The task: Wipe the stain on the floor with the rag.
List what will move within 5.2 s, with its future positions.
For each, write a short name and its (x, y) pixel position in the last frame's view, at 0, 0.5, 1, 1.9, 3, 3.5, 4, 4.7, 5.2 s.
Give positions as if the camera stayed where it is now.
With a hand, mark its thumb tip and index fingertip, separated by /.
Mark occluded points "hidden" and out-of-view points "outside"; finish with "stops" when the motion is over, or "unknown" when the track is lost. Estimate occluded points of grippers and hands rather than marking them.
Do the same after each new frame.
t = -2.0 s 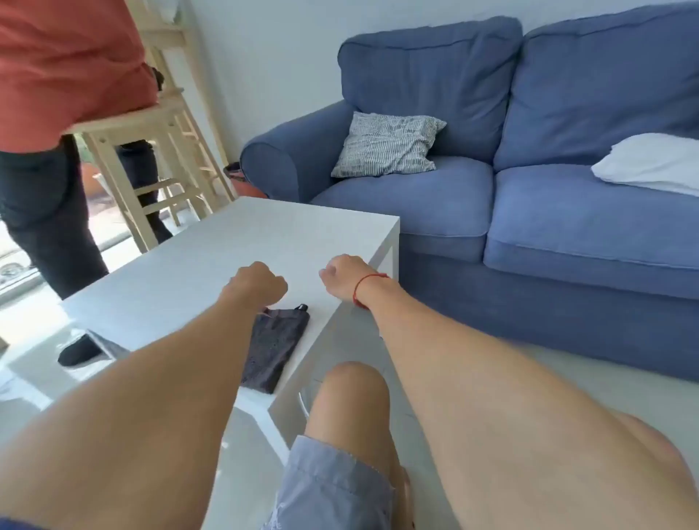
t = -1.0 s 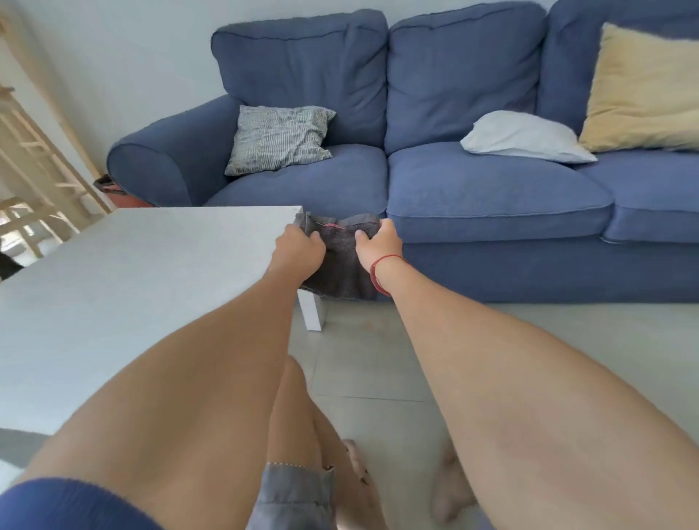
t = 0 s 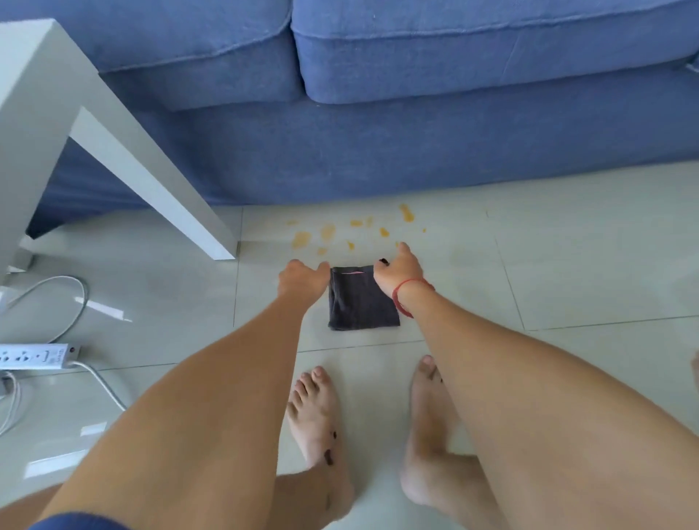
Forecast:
dark gray rag: (362, 297) (361, 296) (360, 284) (367, 261) (340, 247) (350, 263) (305, 261) (309, 236) (337, 253)
left hand: (324, 262)/(300, 268) (312, 274)/(282, 262) (310, 276)/(281, 265) (295, 264)/(264, 255) (290, 266)/(265, 256) (258, 264)/(226, 261) (258, 263)/(230, 260) (254, 268)/(230, 262) (252, 270)/(232, 262)
right hand: (380, 263)/(399, 245) (346, 294)/(358, 268) (337, 275)/(354, 255) (350, 253)/(358, 234) (316, 244)/(326, 225) (330, 265)/(334, 245) (283, 265)/(283, 249) (286, 236)/(289, 220) (319, 255)/(316, 239)

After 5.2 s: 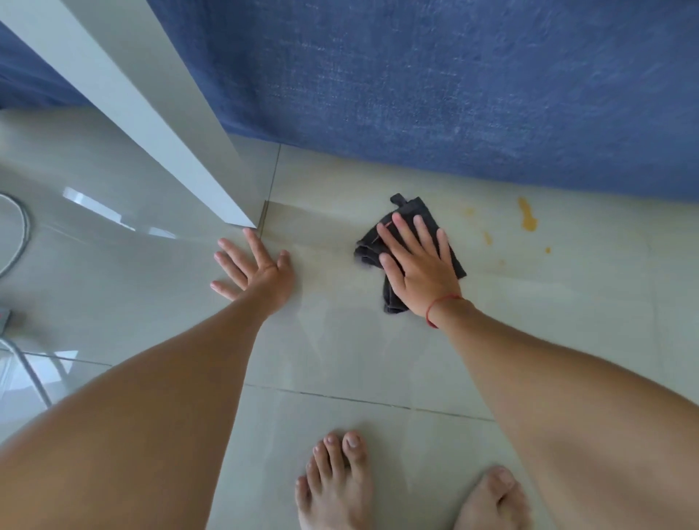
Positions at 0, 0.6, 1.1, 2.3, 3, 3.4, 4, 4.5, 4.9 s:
dark gray rag: (411, 255) (325, 274) (364, 242) (439, 222) (454, 221) (483, 283) (537, 227) (547, 262) (493, 232)
left hand: (279, 251)/(251, 230) (259, 260)/(230, 234) (261, 258)/(230, 234) (371, 232)/(361, 202) (369, 233)/(359, 203) (391, 235)/(373, 196) (440, 231)/(427, 199) stops
right hand: (385, 254)/(383, 225) (300, 289)/(297, 264) (333, 231)/(349, 204) (413, 217)/(422, 189) (433, 210)/(446, 185) (466, 285)/(465, 258) (517, 208)/(533, 188) (528, 251)/(538, 227) (469, 229)/(472, 206)

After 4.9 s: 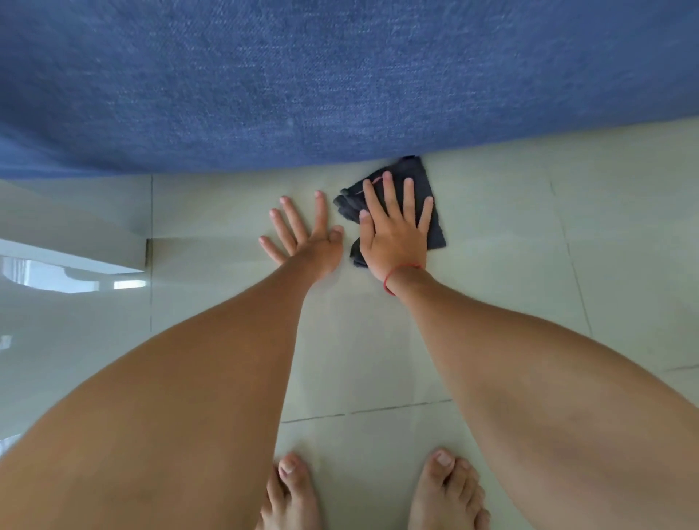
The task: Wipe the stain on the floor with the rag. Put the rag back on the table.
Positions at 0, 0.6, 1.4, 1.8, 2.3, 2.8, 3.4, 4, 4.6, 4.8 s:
dark gray rag: (392, 211) (479, 205) (497, 241) (428, 199) (483, 260) (396, 203) (392, 233) (318, 240) (335, 249) (335, 292)
left hand: (336, 223)/(320, 193) (336, 224)/(320, 195) (336, 225)/(318, 195) (336, 226)/(319, 194) (261, 237)/(229, 207) (247, 245)/(218, 216) (244, 246)/(219, 217) (254, 222)/(243, 239) (321, 241)/(292, 231) (329, 282)/(301, 270)
right hand: (366, 215)/(367, 188) (456, 190)/(472, 165) (473, 236)/(481, 209) (401, 193)/(413, 163) (459, 253)/(474, 223) (365, 193)/(384, 164) (369, 231)/(373, 203) (332, 231)/(346, 197) (342, 248)/(364, 237) (358, 290)/(373, 270)

